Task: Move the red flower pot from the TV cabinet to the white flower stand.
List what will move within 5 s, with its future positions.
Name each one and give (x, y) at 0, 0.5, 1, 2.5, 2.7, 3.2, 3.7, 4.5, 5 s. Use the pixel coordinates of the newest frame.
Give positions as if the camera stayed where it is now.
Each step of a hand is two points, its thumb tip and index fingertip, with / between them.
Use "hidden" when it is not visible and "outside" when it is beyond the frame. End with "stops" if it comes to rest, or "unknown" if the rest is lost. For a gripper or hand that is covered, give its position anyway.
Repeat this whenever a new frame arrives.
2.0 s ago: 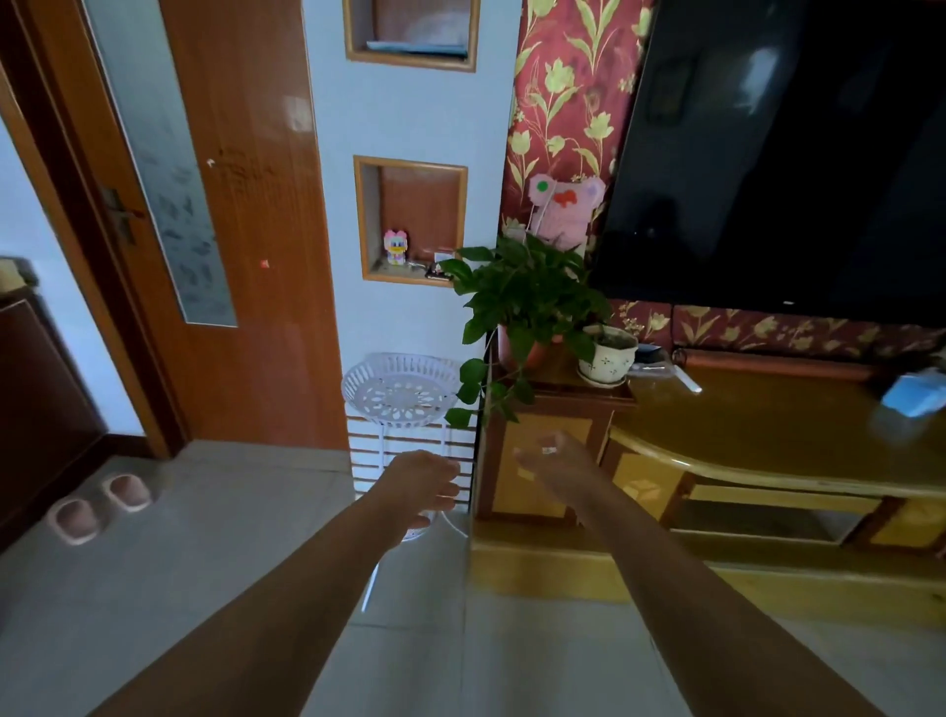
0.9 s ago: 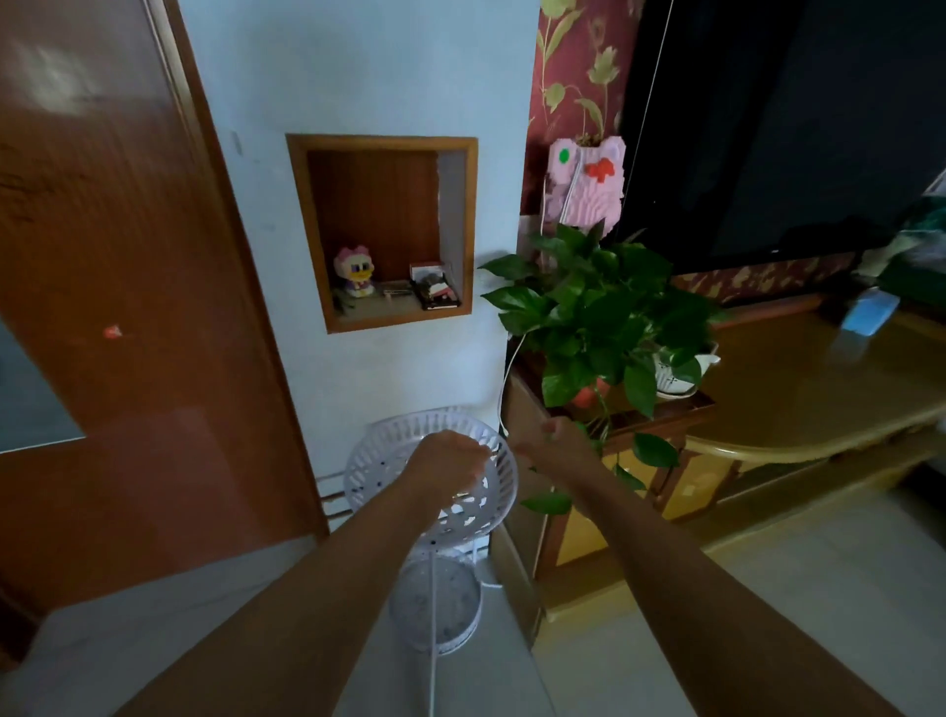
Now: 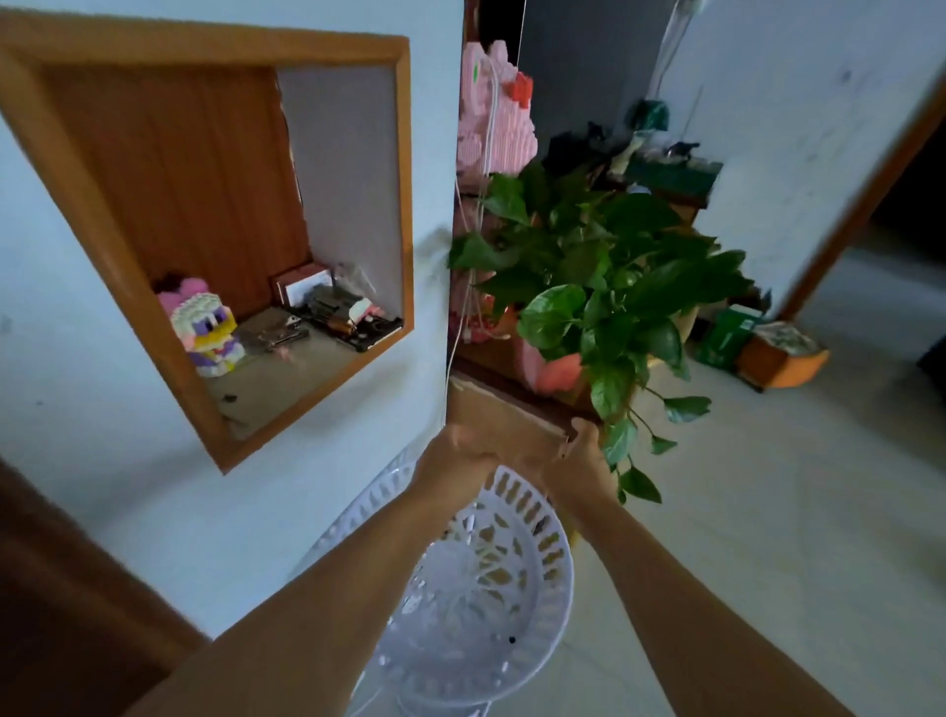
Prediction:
red flower pot with leafy green plant: (550, 359) (550, 359) (550, 359) (603, 279) (623, 250) (614, 241) (523, 477) (484, 563) (461, 534)
left hand: (497, 451)/(481, 434) (493, 413)/(487, 383) (520, 381)/(502, 347) (598, 307)/(562, 233) (624, 281)/(569, 191) (606, 296)/(533, 141) (503, 573)/(455, 401) (462, 615)/(445, 515) (442, 573)/(423, 490)
right hand: (524, 453)/(574, 418) (497, 422)/(554, 400) (516, 395)/(575, 370) (554, 335)/(667, 280) (560, 321)/(702, 246) (525, 356)/(760, 239) (456, 568)/(617, 494) (443, 616)/(537, 579) (422, 593)/(509, 544)

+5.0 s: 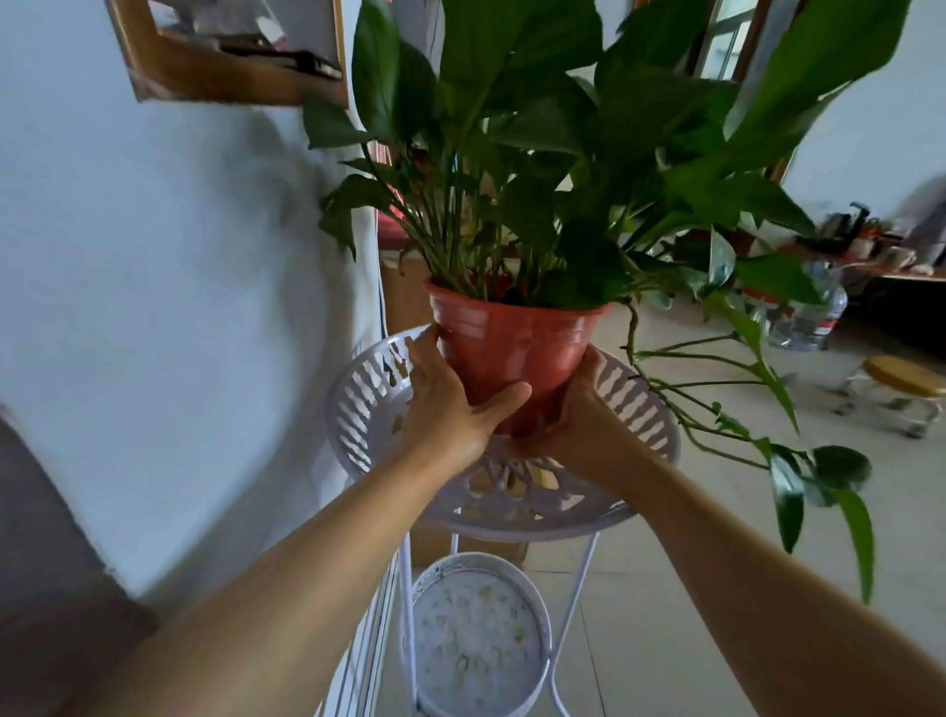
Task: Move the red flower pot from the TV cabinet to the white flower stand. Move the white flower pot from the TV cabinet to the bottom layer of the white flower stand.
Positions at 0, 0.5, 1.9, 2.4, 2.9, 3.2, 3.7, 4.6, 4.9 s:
red flower pot with leafy green plant: (511, 358) (506, 366) (492, 413) stops
left hand: (530, 384)/(440, 322) (517, 382)/(438, 329) (569, 444)/(465, 403) unknown
right hand: (498, 452)/(572, 342) (495, 441)/(566, 348) (549, 513)/(625, 419) outside unknown

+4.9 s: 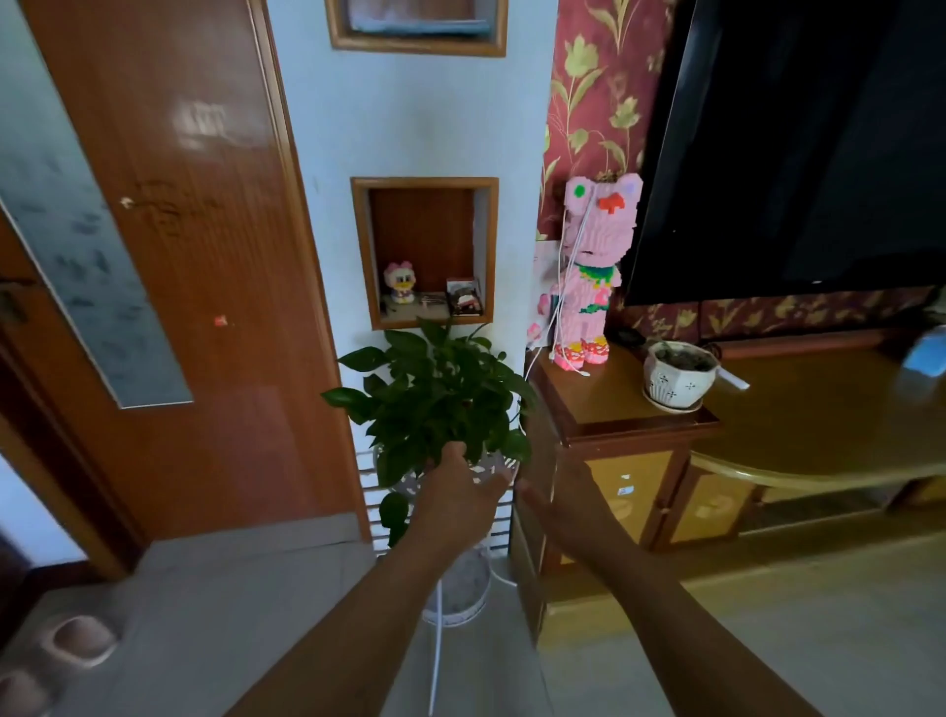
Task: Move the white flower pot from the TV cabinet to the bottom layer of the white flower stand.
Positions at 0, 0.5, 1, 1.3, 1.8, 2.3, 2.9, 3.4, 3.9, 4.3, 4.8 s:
white octagonal flower pot with pebbles: (678, 377) (678, 377) (678, 377) (678, 377) (678, 377) (677, 377) (678, 377) (690, 320) (702, 278) (714, 351) (646, 491)
left hand: (509, 462)/(465, 439) (621, 475)/(570, 462) (717, 431)/(661, 425) (720, 398)/(677, 393) (723, 394)/(684, 370) (694, 396)/(656, 370) (692, 396)/(668, 363) (713, 341)/(678, 306) (735, 306)/(676, 264) (768, 385)/(694, 349) (696, 529)/(631, 503)
right hand: (513, 476)/(536, 431) (613, 479)/(630, 432) (706, 439)/(716, 398) (724, 409)/(745, 372) (723, 402)/(742, 354) (690, 416)/(703, 361) (684, 417)/(702, 360) (701, 367)/(719, 294) (725, 335)/(736, 248) (752, 415)/(728, 310) (691, 558)/(649, 454)

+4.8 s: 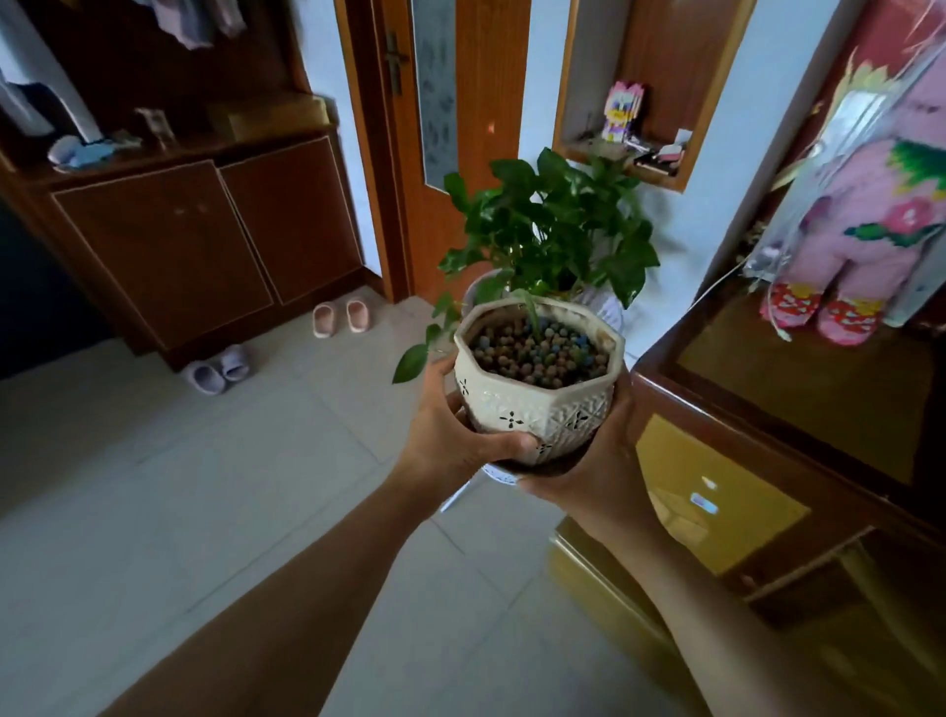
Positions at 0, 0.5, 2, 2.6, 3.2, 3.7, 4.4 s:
white octagonal flower pot with pebbles: (537, 384) (520, 424) (521, 446) (519, 426) stops
left hand: (530, 455)/(479, 358) (509, 463)/(481, 403) (512, 461)/(503, 431) (520, 439)/(504, 412) (519, 440)/(503, 415) (518, 440)/(500, 417) (518, 448)/(502, 425)
right hand: (510, 483)/(598, 364) (500, 492)/(572, 407) (502, 480)/(546, 439) (506, 451)/(546, 417) (509, 454)/(543, 418) (509, 457)/(539, 419) (513, 459)/(540, 429)

